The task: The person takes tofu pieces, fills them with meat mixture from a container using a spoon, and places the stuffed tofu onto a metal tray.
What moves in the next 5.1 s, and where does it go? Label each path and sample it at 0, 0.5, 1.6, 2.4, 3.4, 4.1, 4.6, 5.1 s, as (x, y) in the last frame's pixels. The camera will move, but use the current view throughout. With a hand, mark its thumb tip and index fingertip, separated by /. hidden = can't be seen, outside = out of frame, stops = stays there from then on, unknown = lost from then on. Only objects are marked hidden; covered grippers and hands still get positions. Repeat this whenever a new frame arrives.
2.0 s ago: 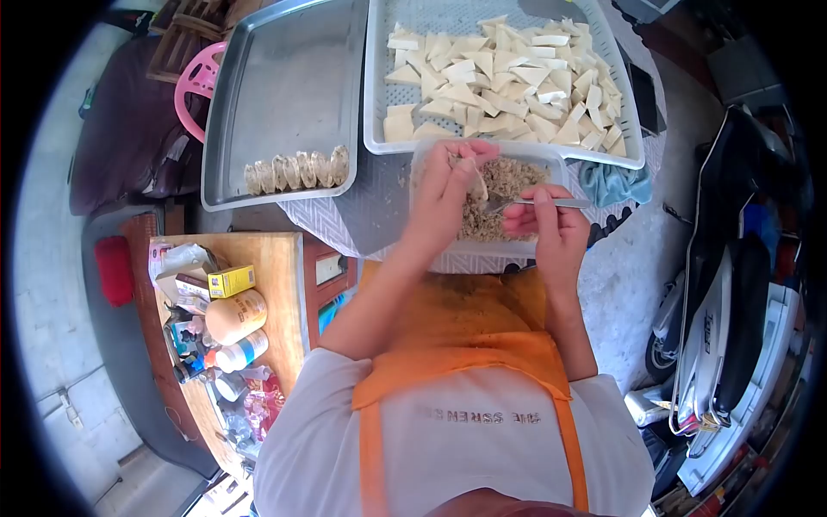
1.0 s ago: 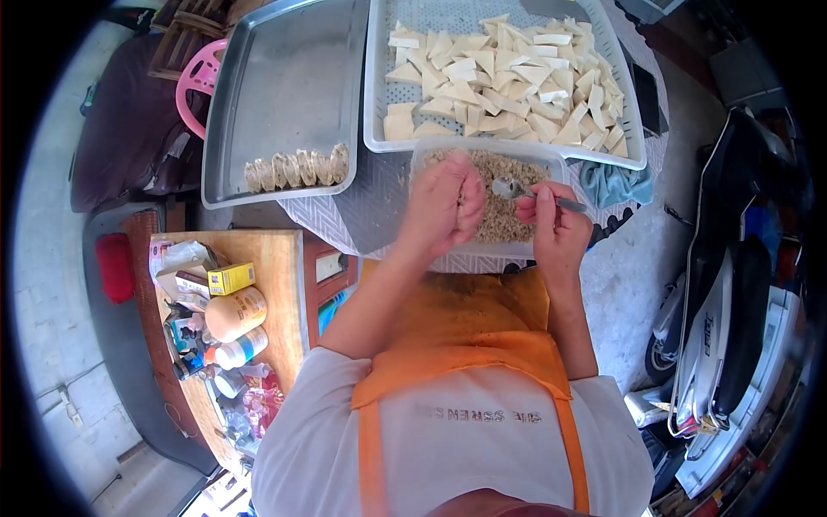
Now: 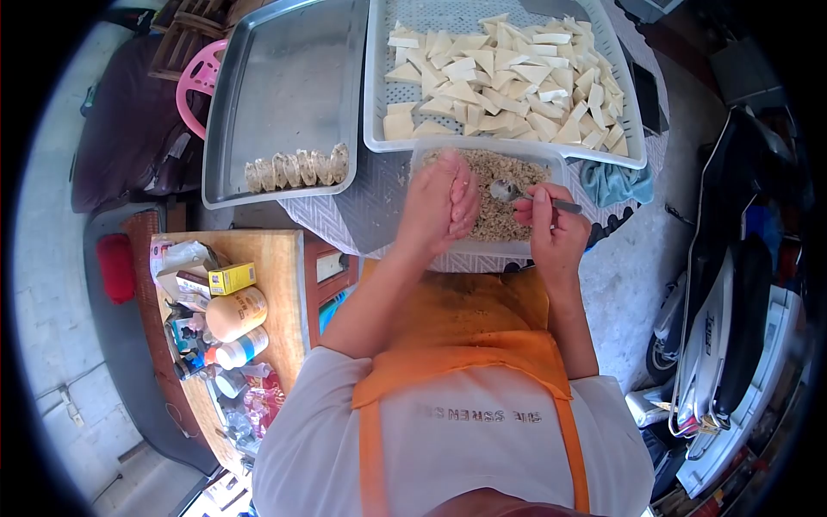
tofu piece: (455, 191) (450, 182) (444, 173) (468, 179) (466, 191) (454, 177) (450, 191) (274, 139)
left hand: (447, 147)/(457, 194) (454, 147)/(476, 153) (429, 134)/(458, 128) (479, 189)/(475, 148) (450, 145)/(494, 167) (449, 146)/(474, 148) (439, 143)/(463, 170) (283, 103)/(307, 118)
right hand: (539, 192)/(529, 193) (539, 190)/(528, 194) (536, 191)/(528, 194) (569, 184)/(549, 186) (570, 189)/(546, 189) (549, 185)/(536, 185) (545, 187)/(532, 188) (543, 189)/(530, 191)

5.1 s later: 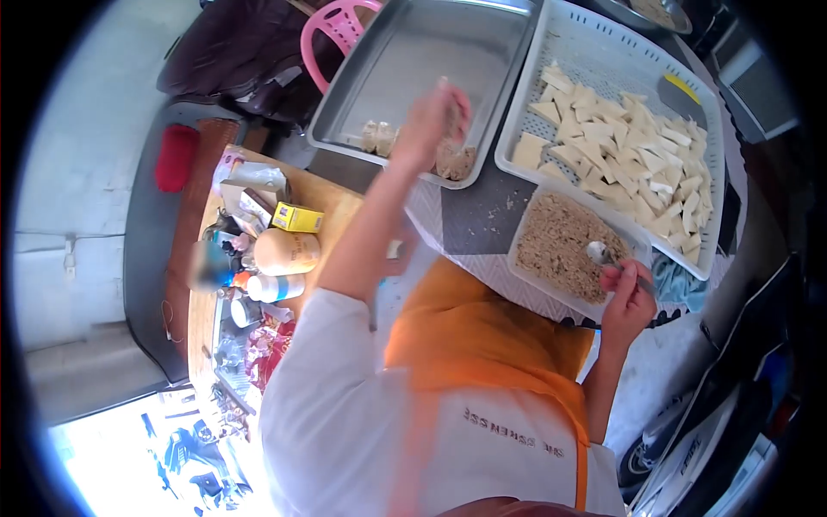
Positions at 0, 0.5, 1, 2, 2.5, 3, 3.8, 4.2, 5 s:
metal spoon: (619, 265) (618, 265) (617, 267) (610, 242) (622, 271) (582, 260) (628, 265) (608, 263) (634, 268)
tofu piece: (451, 116) (355, 125) (366, 132) stops
tofu piece: (557, 80) (557, 80) (557, 80) (552, 152) (564, 214) (570, 233) (577, 225) (590, 244) (577, 222)
left hand: (450, 86)/(464, 111) (362, 114)/(363, 110) (374, 97)/(374, 98) (559, 148)/(570, 141) (563, 214)/(584, 190) (564, 228)/(592, 216) (567, 230)/(598, 220) (585, 249)/(604, 237) (587, 215)/(597, 221)
right hand: (631, 267)/(619, 264) (628, 266)/(616, 263) (628, 266)/(617, 265) (608, 246)/(609, 245) (624, 275)/(619, 271) (585, 267)/(585, 263) (646, 263)/(630, 258) (602, 258)/(606, 254) (655, 277)/(645, 266)

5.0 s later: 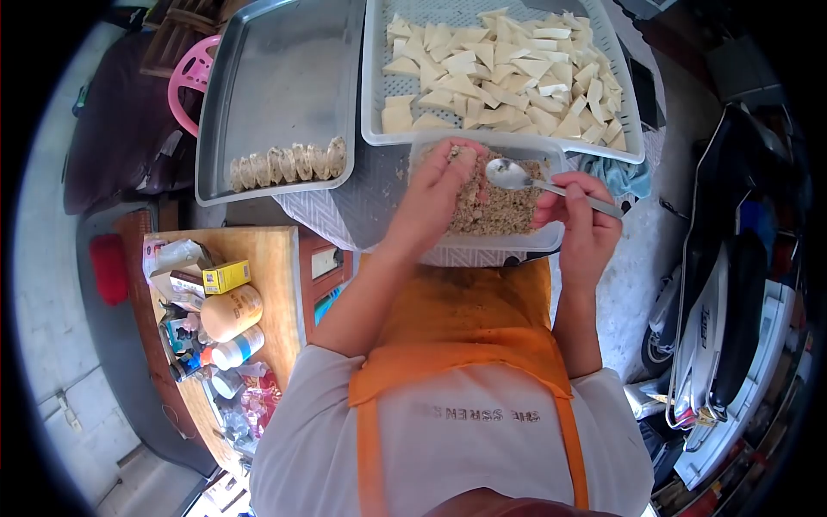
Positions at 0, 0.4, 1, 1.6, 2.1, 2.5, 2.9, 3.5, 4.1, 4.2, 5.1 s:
metal spoon: (545, 186) (516, 190) (536, 193) (539, 194) (550, 181) (500, 197) (555, 197) (573, 184) (528, 196) (540, 197) (524, 193)
tofu piece: (463, 165) (459, 178) (456, 177) (468, 181) (464, 166) (438, 178) (455, 178) (460, 176) (446, 182) (444, 180) hidden
left hand: (469, 154)/(485, 155) (442, 144)/(473, 154) (430, 132)/(466, 159) (458, 142)/(469, 171) (477, 166)/(487, 156) (430, 136)/(445, 164) (444, 142)/(464, 171) (464, 147)/(474, 163) (438, 136)/(451, 175) (434, 133)/(464, 159) (467, 155)/(466, 195)
right hand: (574, 185)/(557, 179) (535, 184)/(521, 183) (562, 187)/(548, 186) (553, 189)/(541, 189) (576, 175)/(559, 176) (503, 188)/(492, 194) (579, 185)/(563, 186) (587, 184)/(574, 181) (549, 184)/(533, 187) (565, 184)/(548, 185) (532, 188)/(526, 188)

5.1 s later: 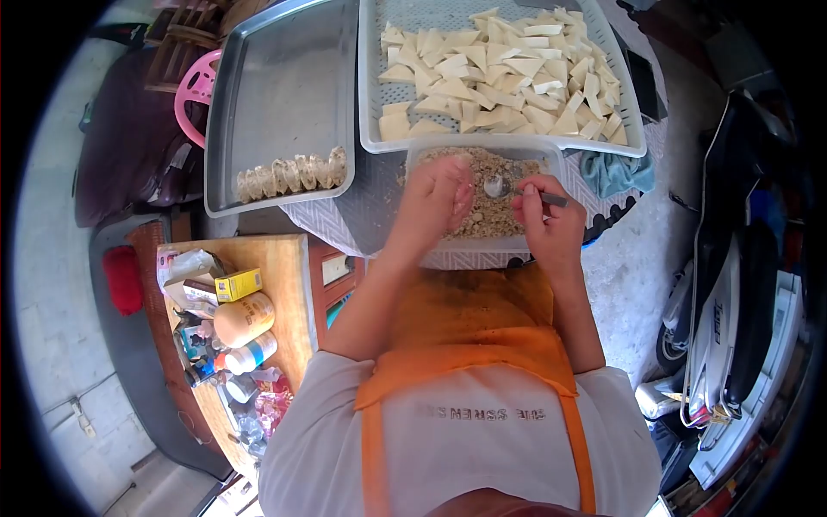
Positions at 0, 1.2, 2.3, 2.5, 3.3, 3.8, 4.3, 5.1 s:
tofu piece: hidden (475, 181) (452, 193) (456, 183) (301, 139) (231, 184) stops
tofu piece: (395, 107) (395, 107) (395, 107) (395, 107) (395, 107) (395, 107) (395, 107) (412, 126)
left hand: (458, 159)/(460, 198) (489, 180)/(492, 161) (437, 148)/(470, 179) (439, 143)/(480, 152) (298, 113)/(315, 129) (230, 168)/(228, 162) (229, 173)/(235, 170) (404, 104)/(401, 96)
right hand: (528, 187)/(522, 188) (547, 185)/(532, 187) (538, 188)/(530, 186) (538, 188)/(528, 186) (536, 191)/(528, 190) (534, 191)/(525, 189) (533, 193)/(526, 192) (527, 193)/(519, 194)

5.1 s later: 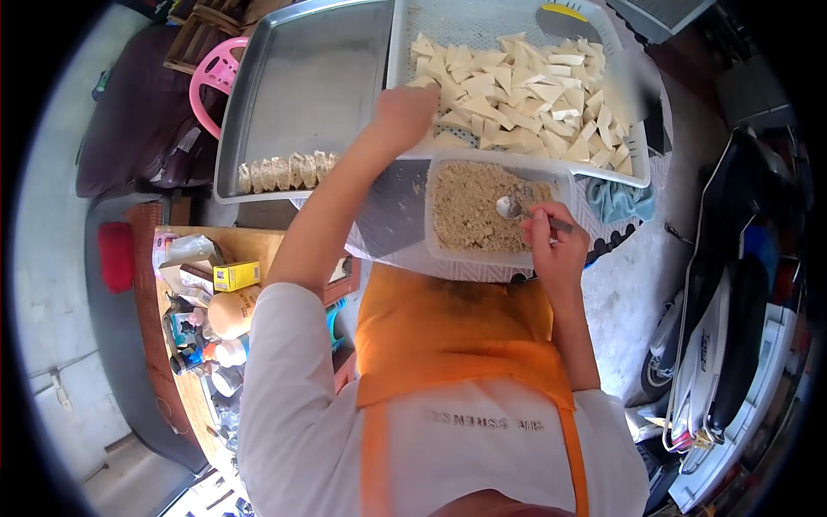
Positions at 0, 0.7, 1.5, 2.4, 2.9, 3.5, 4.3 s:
metal spoon: (531, 216) (547, 202) (526, 229) (484, 200) (540, 204) (564, 210) (509, 214)
tofu piece: (437, 137) (460, 162) (470, 190) (448, 185) (479, 194) (474, 196) (463, 198)
left hand: (429, 114)/(427, 107) (466, 174)/(478, 139) (472, 193)/(490, 160) (445, 189)/(467, 164) (474, 204)/(503, 172) (478, 187)/(491, 183) (437, 156)/(483, 174)
right hand: (540, 212)/(533, 213) (562, 206)/(553, 205) (531, 240)/(529, 230) (484, 198)/(476, 199) (554, 199)/(540, 199) (577, 200)/(562, 206) (521, 211)/(509, 208)

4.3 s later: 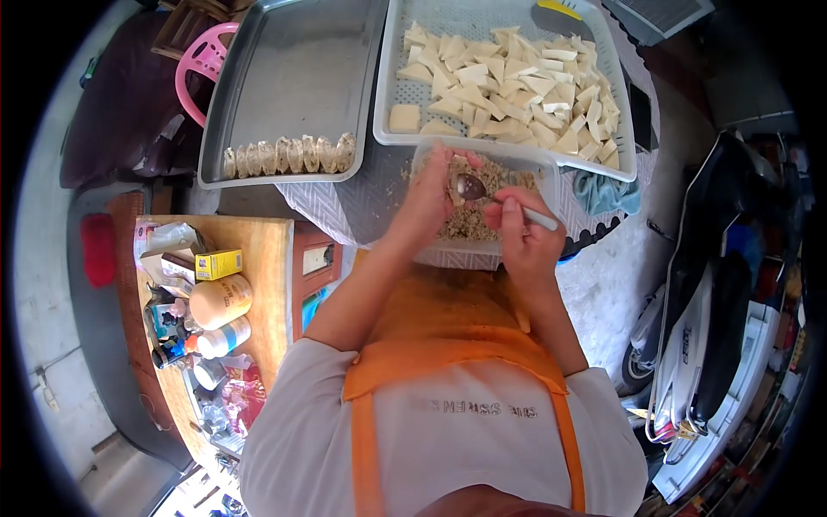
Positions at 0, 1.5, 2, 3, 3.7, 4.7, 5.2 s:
metal spoon: (501, 200) (525, 204) (524, 199) (522, 189) (521, 201) (519, 202) (535, 209)
tofu piece: (455, 184) hidden hidden (448, 162) hidden hidden (214, 163)
left hand: (430, 142)/(475, 161) (472, 168)/(465, 195) (474, 167)/(467, 189) (451, 147)/(471, 156) (244, 102)/(243, 88) (248, 96)/(254, 87) (439, 55)/(426, 48)
right hand: (513, 197)/(501, 195) (523, 204)/(518, 204) (527, 194)/(523, 192) (545, 191)/(539, 187) (526, 199)/(519, 200) (523, 199)/(518, 197) (536, 204)/(534, 206)

